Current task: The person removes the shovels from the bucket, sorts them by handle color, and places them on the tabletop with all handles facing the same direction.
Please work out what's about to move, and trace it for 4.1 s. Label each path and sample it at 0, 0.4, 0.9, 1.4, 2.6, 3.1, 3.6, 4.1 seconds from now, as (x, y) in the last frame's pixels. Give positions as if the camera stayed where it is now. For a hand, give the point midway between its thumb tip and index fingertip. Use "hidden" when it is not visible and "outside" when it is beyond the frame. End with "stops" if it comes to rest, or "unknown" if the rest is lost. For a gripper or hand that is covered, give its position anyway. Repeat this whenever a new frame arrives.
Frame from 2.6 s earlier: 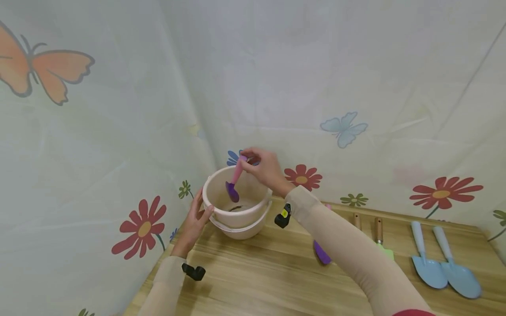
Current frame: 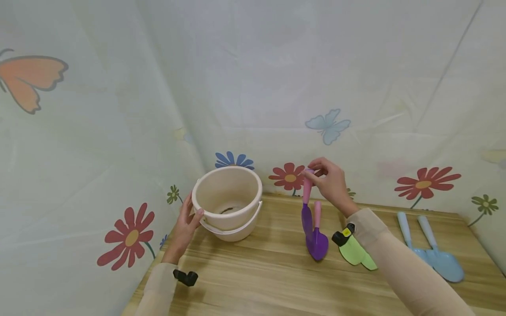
purple shovel with pink handle: (306, 207) (305, 211) (303, 217) (299, 221) (299, 226) stops
right hand: (299, 170) (298, 173) (298, 181) (296, 188) (295, 195) stops

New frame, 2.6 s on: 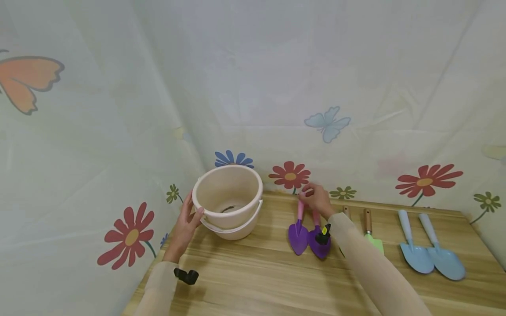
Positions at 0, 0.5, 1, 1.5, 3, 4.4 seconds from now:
right hand: (295, 193) (296, 196) (297, 196) (297, 195) (299, 185) (321, 190)

